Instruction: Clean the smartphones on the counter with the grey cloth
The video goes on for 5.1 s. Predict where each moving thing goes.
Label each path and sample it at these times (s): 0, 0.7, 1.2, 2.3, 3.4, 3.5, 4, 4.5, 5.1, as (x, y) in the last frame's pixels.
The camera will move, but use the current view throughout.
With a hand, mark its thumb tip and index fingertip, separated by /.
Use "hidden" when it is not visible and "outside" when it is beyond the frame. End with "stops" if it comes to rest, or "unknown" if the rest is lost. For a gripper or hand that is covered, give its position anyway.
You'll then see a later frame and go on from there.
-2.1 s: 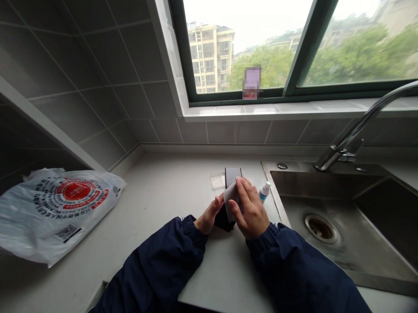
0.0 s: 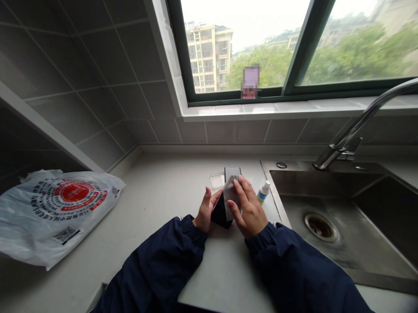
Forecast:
pink smartphone: (227, 209) (221, 196) (217, 191) (222, 196) (222, 195) (224, 196) (222, 195) (212, 192) (214, 190)
grey cleaning cloth: (231, 194) (227, 197) (224, 198) (228, 197) (228, 197) (230, 196) (228, 199) (218, 199) (221, 198)
left hand: (209, 186)/(232, 186) (203, 183)/(223, 180) (198, 182)/(217, 177) (202, 183)/(223, 179) (204, 183)/(222, 178) (207, 183)/(226, 180) (207, 184)/(223, 180) (194, 181)/(215, 178) (193, 181)/(215, 176)
right hand: (231, 201)/(234, 180) (223, 209)/(231, 186) (219, 214)/(226, 189) (221, 211)/(233, 187) (221, 211)/(230, 187) (224, 208)/(233, 185) (220, 214)/(227, 190) (219, 219)/(209, 207) (223, 211)/(217, 196)

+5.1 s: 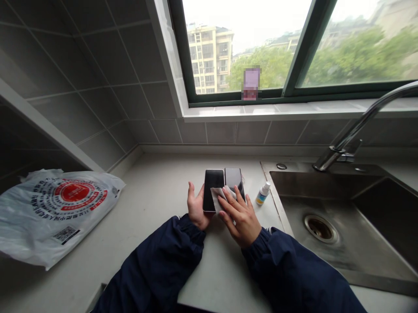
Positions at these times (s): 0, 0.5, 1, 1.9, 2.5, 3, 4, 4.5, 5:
pink smartphone: (214, 190) (211, 190) (219, 197) (219, 196) (215, 192) (216, 192) (219, 196) (224, 198) (224, 202)
left hand: (193, 182)/(215, 177) (191, 183)/(214, 179) (198, 185)/(224, 182) (198, 181)/(223, 180) (196, 179)/(221, 177) (197, 179)/(219, 176) (200, 181)/(223, 179) (203, 184)/(223, 183) (207, 184)/(228, 182)
right hand: (223, 212)/(218, 197) (221, 217)/(215, 200) (217, 221)/(209, 207) (217, 224)/(213, 222) (225, 219)/(219, 219) (227, 214)/(223, 215) (216, 225)/(213, 210) (216, 225)/(215, 202) (223, 211)/(222, 191)

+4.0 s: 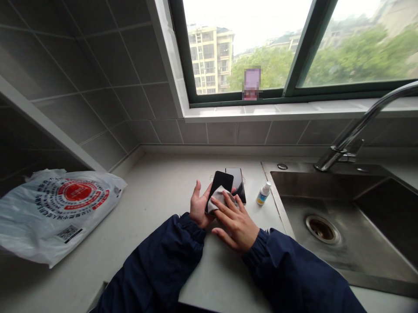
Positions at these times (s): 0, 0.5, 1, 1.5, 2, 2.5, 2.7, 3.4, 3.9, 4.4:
pink smartphone: (219, 196) (224, 197) (224, 201) (223, 198) (228, 210) (222, 195) (222, 195) (219, 191) (227, 184) (224, 189)
grey cleaning cloth: (219, 201) (220, 198) (227, 193) (224, 191) (236, 189) (225, 190) (224, 191) (228, 198) (239, 205) (236, 215)
left hand: (201, 181)/(223, 178) (204, 183)/(223, 183) (208, 184)/(228, 182) (207, 184)/(227, 182) (215, 190)/(234, 189) (205, 186)/(221, 180) (214, 189)/(221, 178) (210, 184)/(220, 181) (207, 184)/(215, 179) (198, 182)/(214, 181)
right hand: (216, 224)/(213, 210) (216, 224)/(215, 202) (224, 211)/(223, 191) (220, 215)/(220, 193) (228, 205)/(236, 183) (219, 218)/(220, 194) (217, 220)/(219, 195) (229, 213)/(222, 194) (234, 200)/(230, 190) (238, 193)/(232, 192)

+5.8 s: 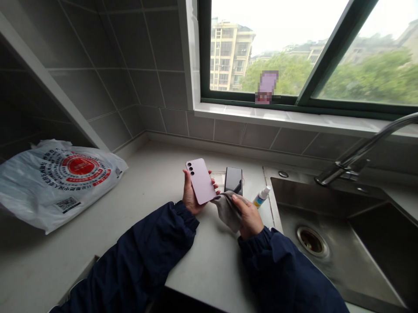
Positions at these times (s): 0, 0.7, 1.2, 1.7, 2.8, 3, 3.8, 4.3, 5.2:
pink smartphone: (201, 182) (210, 188) (209, 188) (211, 192) (207, 187) (208, 187) (214, 194) (215, 197) hidden
grey cleaning cloth: (228, 211) (235, 200) (236, 202) (235, 203) (230, 207) (230, 208) (247, 191) (221, 190) (229, 196)
left hand: (185, 171)/(210, 172) (197, 173)/(223, 181) (195, 172)/(221, 180) (201, 174)/(225, 185) (196, 171)/(221, 180) (197, 171)/(221, 180) (206, 174)/(230, 190) (211, 177)/(233, 189) unknown
right hand: (232, 195)/(228, 193) (242, 188)/(236, 185) (246, 186)/(237, 185) (240, 188)/(232, 186) (230, 197)/(223, 190) (229, 199)/(222, 190) (246, 193)/(250, 186) (213, 219)/(210, 199) (223, 206)/(229, 183)

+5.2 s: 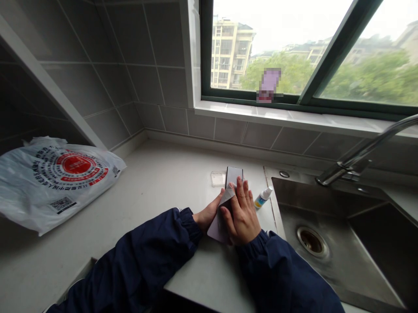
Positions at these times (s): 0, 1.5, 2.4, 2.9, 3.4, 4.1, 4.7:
pink smartphone: hidden (223, 212) (215, 196) (224, 214) (222, 209) (219, 203) (219, 203)
grey cleaning cloth: (231, 197) (229, 193) (220, 197) (231, 195) (228, 193) stops
right hand: (224, 207)/(231, 184) (217, 212)/(226, 187) (206, 225)/(208, 205) (217, 212)/(225, 186) (213, 216)/(219, 191) (209, 221)/(214, 194) (209, 221)/(217, 192)

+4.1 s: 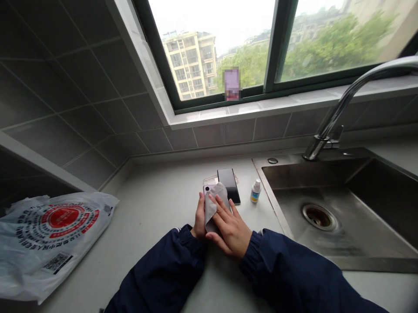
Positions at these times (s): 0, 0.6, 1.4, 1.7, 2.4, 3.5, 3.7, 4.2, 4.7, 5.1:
pink smartphone: (214, 210) (214, 211) (218, 215) (219, 217) (224, 221) (224, 223) (221, 221) (208, 208) (201, 205) (198, 202)
grey cleaning cloth: (216, 201) (218, 201) (219, 198) (221, 200) (223, 198) (225, 201) (222, 202) (211, 204) (209, 212) (212, 210)
left hand: (204, 192)/(223, 191) (205, 192)/(225, 191) (207, 194)/(226, 190) (208, 194)/(226, 190) (212, 196)/(229, 188) (216, 196)/(232, 191) (213, 196)/(228, 190) (196, 190)/(217, 194) (186, 192)/(210, 193) (185, 193)/(207, 192)
right hand: (208, 233)/(206, 204) (208, 232)/(208, 201) (210, 227)/(211, 197) (210, 227)/(211, 198) (214, 220)/(216, 192) (215, 219)/(218, 190) (213, 224)/(213, 194) (205, 242)/(202, 216) (206, 246)/(200, 225) (211, 234)/(202, 222)

